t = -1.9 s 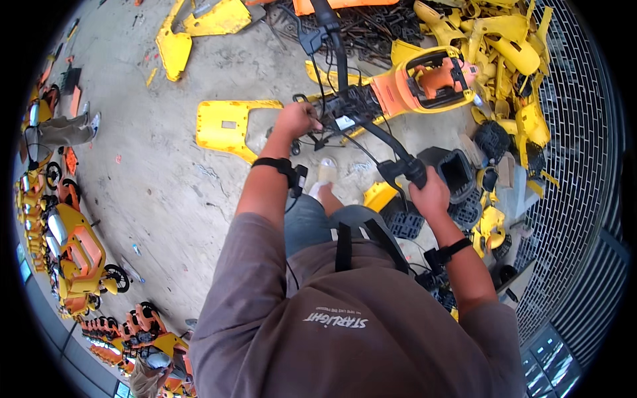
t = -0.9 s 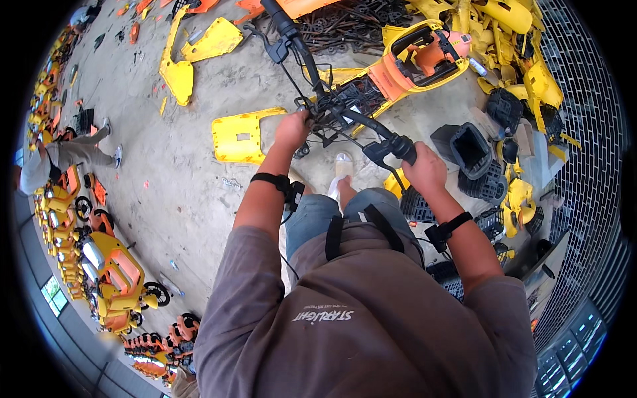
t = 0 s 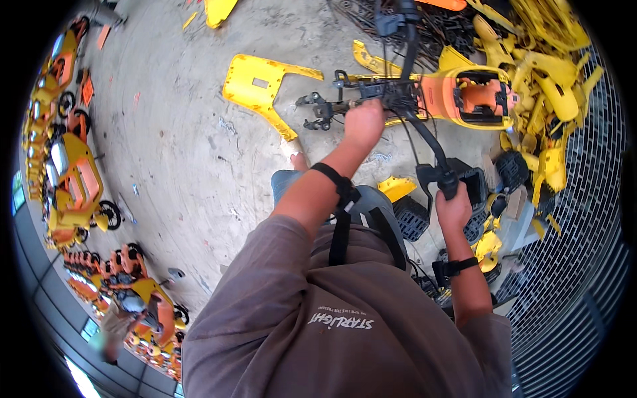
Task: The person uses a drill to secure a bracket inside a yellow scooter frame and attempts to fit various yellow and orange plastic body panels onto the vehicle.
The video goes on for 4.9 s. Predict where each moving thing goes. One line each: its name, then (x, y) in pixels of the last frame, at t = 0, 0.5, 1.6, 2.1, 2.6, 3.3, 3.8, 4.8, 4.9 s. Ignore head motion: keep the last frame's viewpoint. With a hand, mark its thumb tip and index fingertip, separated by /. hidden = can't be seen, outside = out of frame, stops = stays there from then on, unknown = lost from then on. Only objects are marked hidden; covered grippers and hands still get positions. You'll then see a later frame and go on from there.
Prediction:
curved yellow plastic handlebar cover: (396, 188) (396, 188) (396, 188) (396, 188) (396, 188) (398, 188) (388, 206) (376, 210) (365, 197)
left hand: (386, 112)/(375, 111) (269, 156)/(267, 152) (231, 100)/(235, 98) (232, 168)/(236, 163) (451, 182)/(466, 155) (437, 195)/(457, 173) (421, 184)/(447, 174) (206, 166)/(206, 164) (209, 188)/(208, 190)
right hand: (442, 191)/(453, 186) (445, 191)/(458, 186) (380, 248)/(387, 240) (411, 254)/(405, 247) (375, 219)/(372, 219) (371, 201)/(370, 198) (385, 214)/(388, 213) (379, 205)/(386, 193) (373, 190)/(382, 177)

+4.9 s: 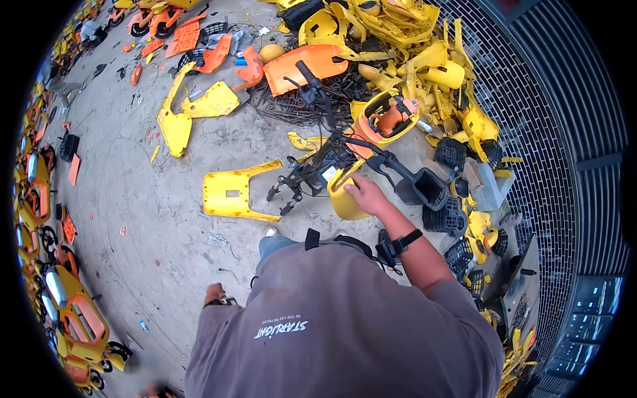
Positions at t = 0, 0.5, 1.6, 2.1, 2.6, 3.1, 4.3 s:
curved yellow plastic handlebar cover: (344, 196) (299, 175) (291, 168) (313, 155) (321, 150) (327, 156) (320, 142)
left hand: (220, 286)/(220, 288) (263, 202)/(250, 184) (276, 141)/(264, 146) (299, 131)/(287, 136) (308, 130)/(291, 135) (318, 139)/(308, 140) (307, 124)/(299, 131)
right hand: (346, 185)/(346, 178) (272, 131)/(281, 130) (362, 187)/(364, 187) (349, 205)/(347, 201) (341, 200)/(338, 195) (356, 188)/(357, 185) (353, 154)/(342, 161)

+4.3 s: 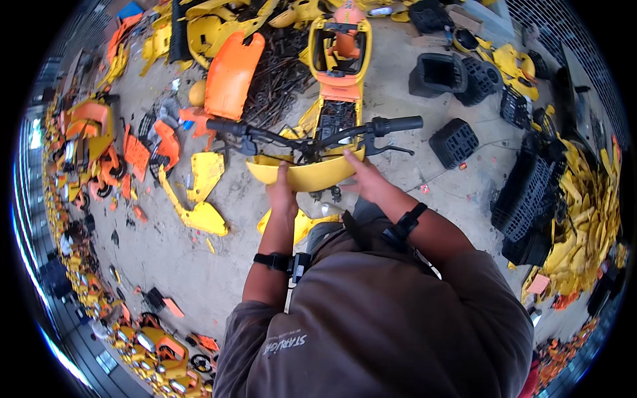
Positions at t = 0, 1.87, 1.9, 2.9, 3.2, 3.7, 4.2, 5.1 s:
curved yellow plastic handlebar cover: (307, 173) (309, 164) (309, 164) (307, 169) (308, 169) (309, 169) (310, 164) (305, 157)
left hand: (281, 162)/(284, 164) (280, 148)/(272, 159) (280, 148)/(272, 159) (274, 150)/(260, 165) (273, 153)/(260, 164) (270, 154)/(255, 167) (265, 164)/(255, 168) (268, 160)/(248, 170)
right hand: (345, 151)/(344, 155) (381, 133)/(379, 132) (384, 131)/(383, 124) (362, 153)/(356, 140) (361, 153)/(359, 140) stops

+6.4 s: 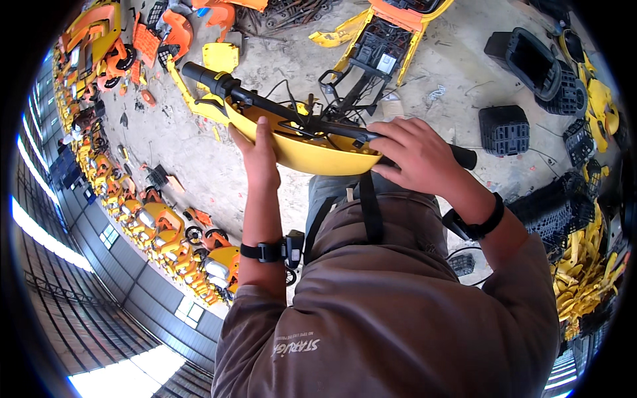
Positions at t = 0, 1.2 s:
curved yellow plastic handlebar cover: (307, 151) (317, 100)
left hand: (261, 120)/(237, 119) (278, 198)/(272, 189)
right hand: (382, 169)/(380, 148) (400, 127)/(404, 83)

